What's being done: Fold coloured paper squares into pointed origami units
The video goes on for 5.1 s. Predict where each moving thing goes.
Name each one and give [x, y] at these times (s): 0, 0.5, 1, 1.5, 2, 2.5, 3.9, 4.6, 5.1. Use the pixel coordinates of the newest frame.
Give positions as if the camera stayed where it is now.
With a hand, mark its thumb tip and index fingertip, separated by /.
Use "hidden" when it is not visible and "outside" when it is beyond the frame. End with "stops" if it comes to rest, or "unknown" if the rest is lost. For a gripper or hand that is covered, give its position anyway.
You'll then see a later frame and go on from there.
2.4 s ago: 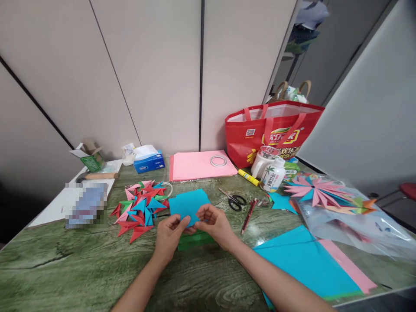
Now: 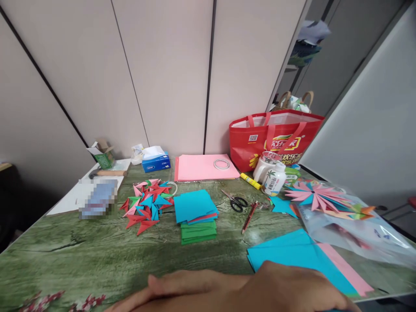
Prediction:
blue folded paper unit: [194, 210] [194, 208] [190, 215] [188, 217] [188, 219] [190, 221] [193, 220] [191, 212] [197, 214]
left hand: [352, 310]/outside [190, 207]/[186, 212] [195, 215]/[191, 218] [193, 217]/[191, 214] [192, 218]/[190, 215] [194, 222]/[194, 218] [200, 221]/[195, 223] [195, 215]/[195, 220] [200, 220]/[198, 213]

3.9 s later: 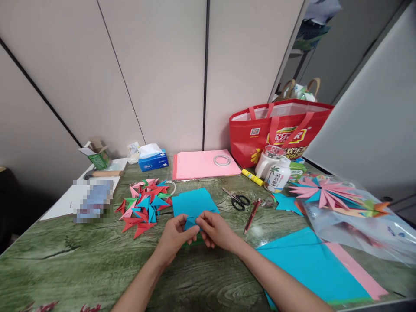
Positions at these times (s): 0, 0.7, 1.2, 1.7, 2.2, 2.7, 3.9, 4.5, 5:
blue folded paper unit: [191, 224] [189, 216] [196, 217] [196, 219] [197, 220] [197, 221] [196, 218] stops
left hand: [199, 226]/[194, 227] [194, 219]/[193, 224] [199, 224]/[196, 216] [194, 218]/[194, 227] [197, 222]/[195, 229] [196, 219]/[196, 228] [197, 221]/[195, 222] [195, 218]/[190, 217] [198, 223]/[198, 219]
right hand: [194, 220]/[199, 227] [196, 217]/[196, 216] [196, 218]/[199, 223] [197, 219]/[204, 227] [198, 218]/[204, 224] [197, 220]/[202, 226] [198, 217]/[199, 215] [195, 221]/[196, 217] [198, 216]/[203, 220]

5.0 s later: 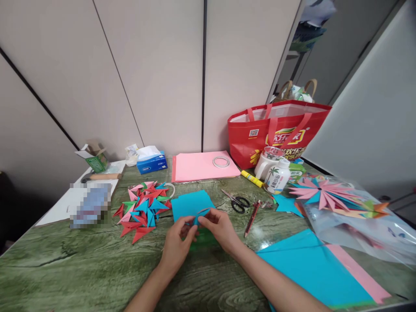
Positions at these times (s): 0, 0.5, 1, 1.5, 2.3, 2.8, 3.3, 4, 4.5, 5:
left hand: [198, 227]/[198, 222] [197, 227]/[195, 221] [194, 228]/[194, 226] [194, 225]/[193, 231] [184, 218]/[183, 220] [186, 219]/[184, 220] [185, 219]/[183, 220] [186, 219]/[184, 221] [194, 224]/[193, 230] [195, 226]/[192, 219]
right hand: [198, 219]/[203, 223] [199, 223]/[201, 217] [196, 226]/[195, 221] [196, 229]/[196, 223] [201, 218]/[202, 219] [200, 219]/[202, 218] [201, 219]/[202, 217] [203, 220]/[204, 220] [196, 226]/[199, 225] [198, 221]/[201, 217]

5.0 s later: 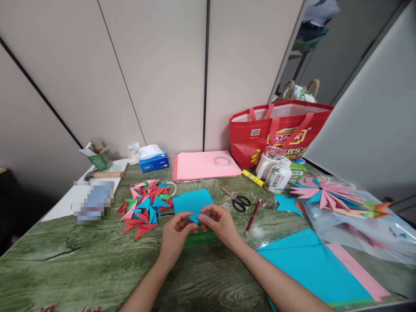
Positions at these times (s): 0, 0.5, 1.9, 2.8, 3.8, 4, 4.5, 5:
blue folded paper unit: [196, 218] [172, 199] [174, 195] stops
blue paper square: [194, 202] [194, 202] [187, 212] [195, 217] stops
left hand: [196, 223]/[193, 217] [171, 207]/[171, 204] [183, 213]/[181, 206] [191, 218]/[190, 209] [189, 217]/[189, 212] stops
right hand: [200, 218]/[202, 214] [202, 217]/[198, 207] [204, 219]/[195, 212] [201, 218]/[202, 209] stops

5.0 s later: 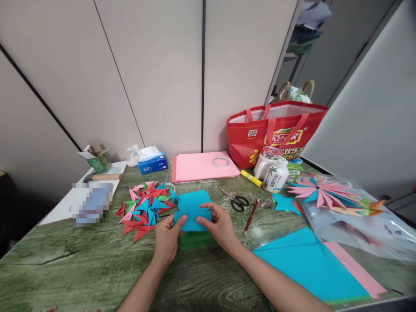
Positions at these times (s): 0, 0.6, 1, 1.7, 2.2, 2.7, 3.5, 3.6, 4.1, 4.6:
blue paper square: [193, 220] [193, 220] [193, 220] [193, 219] [193, 220] [193, 221] [193, 220] [193, 220] [190, 217] [186, 210]
left hand: [188, 217]/[187, 214] [186, 216]/[186, 212] [185, 216]/[185, 212] [185, 216]/[186, 212] [186, 216]/[186, 213] [187, 218]/[188, 215] [187, 217]/[187, 214] [186, 216]/[186, 213] [184, 216]/[183, 217] [173, 211]/[170, 218]
right hand: [199, 218]/[201, 210] [202, 213]/[203, 214] [202, 213]/[202, 215] [203, 212]/[203, 215] [203, 211]/[206, 217] [194, 227]/[200, 211] [194, 229]/[200, 210] [195, 231]/[200, 209] [198, 223]/[203, 206] [207, 209]/[212, 200]

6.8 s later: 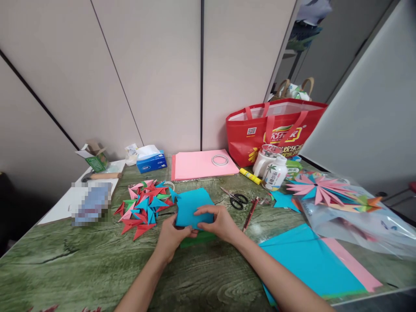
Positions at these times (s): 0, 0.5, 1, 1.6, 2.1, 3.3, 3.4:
blue paper square: [194, 218] [197, 215] [198, 209] [192, 212] [192, 213] [196, 209] [196, 209]
left hand: [195, 227]/[193, 219] [192, 225]/[195, 219] [188, 222]/[188, 207] [191, 219]/[192, 210] [192, 220]/[192, 214] [185, 215]/[185, 201] [190, 220]/[191, 207]
right hand: [199, 228]/[195, 216] [204, 224]/[199, 213] [207, 217]/[204, 201] [195, 233]/[194, 217] [199, 219]/[195, 206] [204, 210]/[202, 210] [203, 211]/[202, 210]

